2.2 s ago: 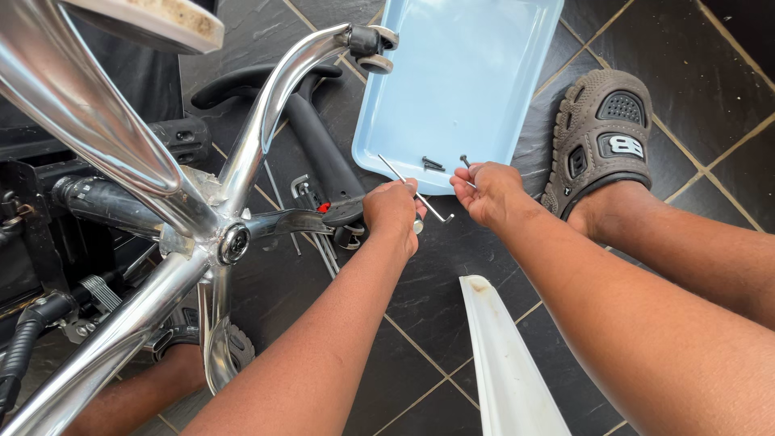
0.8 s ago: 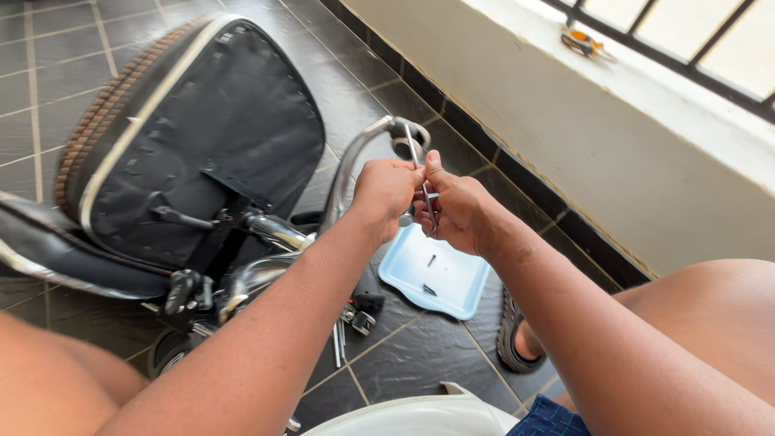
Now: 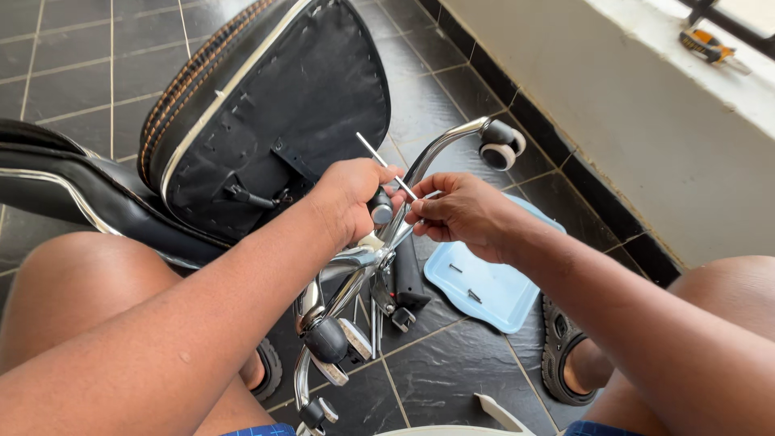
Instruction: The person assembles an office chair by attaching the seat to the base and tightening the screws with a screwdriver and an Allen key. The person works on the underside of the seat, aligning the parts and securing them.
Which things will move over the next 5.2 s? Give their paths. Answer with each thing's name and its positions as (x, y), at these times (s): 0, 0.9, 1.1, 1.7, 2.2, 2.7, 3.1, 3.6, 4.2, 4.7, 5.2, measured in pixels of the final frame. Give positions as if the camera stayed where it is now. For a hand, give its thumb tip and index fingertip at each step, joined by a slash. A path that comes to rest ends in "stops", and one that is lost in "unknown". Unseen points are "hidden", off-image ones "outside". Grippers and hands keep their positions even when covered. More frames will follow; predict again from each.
long silver Allen key: (395, 177) (366, 186) (367, 185) (421, 142) (486, 133) (505, 134) (489, 139) (460, 164) (452, 151) (438, 156) (521, 251)
green and black screwdriver handle: (380, 203) (357, 215) (364, 204) (387, 164) (405, 179) (415, 224) (409, 222) (414, 229) (409, 196) (383, 181) (449, 198)
left hand: (392, 170)/(400, 176) (355, 175)/(361, 177) (358, 178)/(347, 165) (381, 140)/(392, 139) (415, 157)/(423, 166) (429, 205)/(433, 209) (426, 201)/(431, 212) (433, 210)/(430, 221) (417, 182)/(421, 177) (383, 157)/(397, 157) (453, 158)/(452, 171)
right hand: (413, 202)/(406, 204) (386, 205)/(379, 193) (391, 211)/(380, 200) (397, 174)/(398, 178) (483, 140)/(470, 146) (504, 132)/(485, 145) (487, 139)/(472, 154) (463, 164)/(451, 169) (468, 166)/(433, 158) (431, 162)/(420, 162) (480, 177)/(479, 196)

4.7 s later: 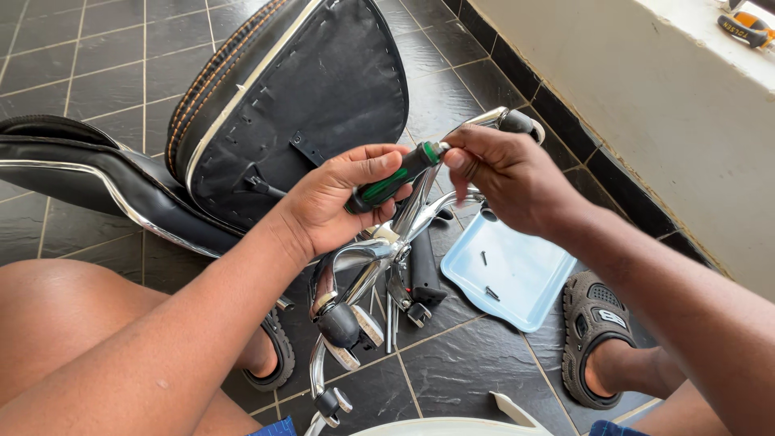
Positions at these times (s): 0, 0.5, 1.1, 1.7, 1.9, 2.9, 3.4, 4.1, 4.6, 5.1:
black office chair with chrome base: (291, 170) (291, 170) (291, 170) (291, 170) (291, 170) (280, 132) (277, 180) (273, 183) (285, 178) (283, 167)
long silver Allen key: (451, 150) (542, 250) (497, 305) (480, 325) (470, 303) (494, 245) stops
green and black screwdriver handle: (394, 179) (463, 197) (527, 269) (516, 302) (502, 291) hidden hidden hidden hidden hidden
left hand: (393, 154)/(408, 155) (466, 155)/(466, 169) (494, 254)/(484, 271) (463, 290)/(466, 307) (450, 279)/(452, 286) (385, 89)/(381, 91) (245, 167)/(155, 111) (249, 179)/(173, 128) (256, 197)/(163, 195) (258, 202)/(176, 189)
right hand: (443, 158)/(432, 159) (496, 175)/(495, 194) (541, 281)/(535, 280) (521, 312)/(517, 314) (504, 301)/(503, 302) (488, 97)/(450, 96) (467, 81)/(422, 83) (392, 152)/(392, 174) (394, 142)/(379, 160) (374, 140)/(361, 150)

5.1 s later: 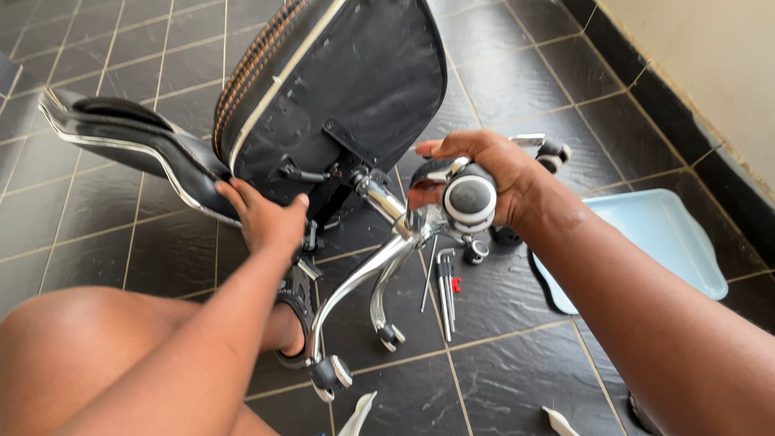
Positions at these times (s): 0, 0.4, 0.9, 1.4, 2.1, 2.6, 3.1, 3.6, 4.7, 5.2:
black office chair with chrome base: (333, 163) (327, 163) (329, 162) (321, 157) (270, 183) (293, 178) (300, 170) (298, 163) (304, 167) (285, 170)
left hand: (306, 195)/(227, 180) (339, 221)/(311, 226) (314, 243)/(293, 221) (335, 242)/(300, 220) (347, 240)/(317, 218) (275, 142)/(242, 97) (195, 124)/(83, 71) (192, 133)/(115, 115) (145, 100)/(89, 73) (184, 143)/(110, 181)
right hand: (438, 148)/(421, 154) (441, 140)/(442, 153) (455, 120)/(438, 141) (431, 126)/(433, 137) (440, 95)/(403, 104) (482, 80)/(437, 100) (454, 131)/(457, 106) (459, 99)/(469, 97) (436, 190)/(446, 140) (411, 217)/(395, 138)

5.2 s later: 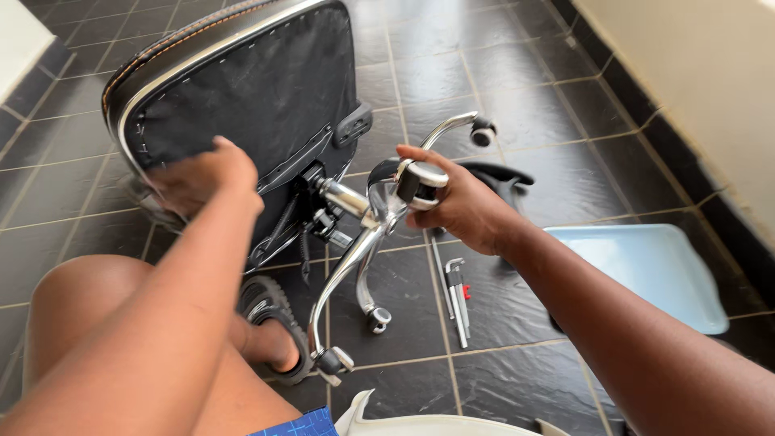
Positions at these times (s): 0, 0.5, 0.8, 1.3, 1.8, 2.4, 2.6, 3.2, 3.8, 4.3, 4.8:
black office chair with chrome base: (303, 176) (263, 162) (266, 161) (286, 178) (296, 174) (273, 180) (276, 182) (263, 171) (257, 154) (212, 166) (203, 202)
left hand: (217, 148)/(150, 175) (374, 143)/(397, 164) (381, 126)/(388, 151) (390, 148)/(396, 146) (386, 163)/(390, 165) (332, 199)/(331, 209) (330, 203)/(326, 213) (252, 204)/(253, 219) (213, 211)/(214, 227) (231, 210)/(224, 230) (229, 217)/(236, 219)
right hand: (410, 225)/(402, 154) (391, 193)/(404, 145) (383, 140)/(381, 147) (394, 124)/(395, 147) (380, 143)/(386, 159) (426, 190)/(447, 166) (434, 204)/(447, 181) (419, 191)/(422, 186) (379, 169)/(393, 170) (280, 172)/(305, 183) (278, 164)/(285, 150)

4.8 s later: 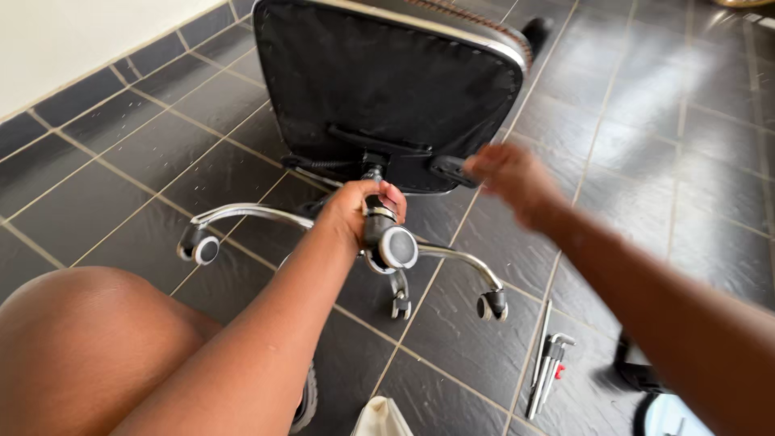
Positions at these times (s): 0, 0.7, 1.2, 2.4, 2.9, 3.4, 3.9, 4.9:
black office chair with chrome base: (378, 157) (406, 148) (408, 155) (481, 215) (480, 222) (483, 228) (474, 223) (521, 253)
left hand: (390, 183)/(393, 186) (385, 193)/(383, 206) (373, 227)/(363, 225) (353, 216)/(375, 179) (356, 196)/(381, 177) (356, 192)/(362, 193) (363, 207)/(367, 198) (607, 394)/(594, 396)
right hand: (468, 167)/(477, 154) (526, 125)/(574, 81) (534, 129)/(558, 97) (592, 222)/(634, 207) (557, 171)/(607, 159) (559, 156)/(611, 147) (558, 188)/(629, 113) (680, 377)/(699, 379)

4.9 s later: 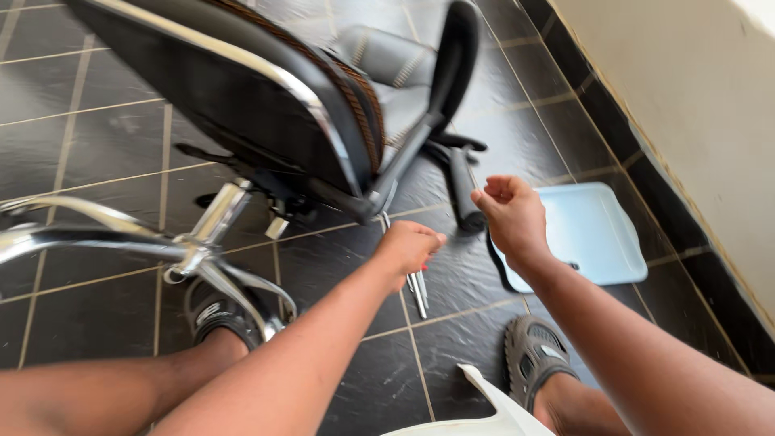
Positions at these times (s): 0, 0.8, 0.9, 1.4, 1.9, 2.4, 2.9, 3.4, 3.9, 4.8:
long silver Allen key: (439, 290) (439, 290) (439, 290) (485, 164) (497, 190) (489, 213) (590, 220) (470, 192) (360, 218) (212, 268)
green and black screwdriver handle: (575, 272) (575, 272) (575, 272) (576, 263) (574, 290) (517, 263) (438, 225) (426, 204) (391, 252) (380, 239)
left hand: (446, 239)/(442, 246) (482, 265)/(481, 272) (481, 267)/(480, 273) (470, 273)/(468, 284) (470, 277)/(467, 289) (462, 265)/(457, 282) (455, 175)/(466, 216) (408, 208)/(421, 186) (323, 218)/(347, 211) (303, 235)/(311, 230)
right hand: (474, 192)/(489, 185) (503, 276)/(520, 269) (501, 266)/(517, 255) (518, 253)/(524, 247) (517, 277)/(522, 273) (464, 278)/(472, 284) (452, 217)/(455, 218) (398, 165)/(407, 179) (360, 180)/(371, 185) (326, 266)/(345, 286)

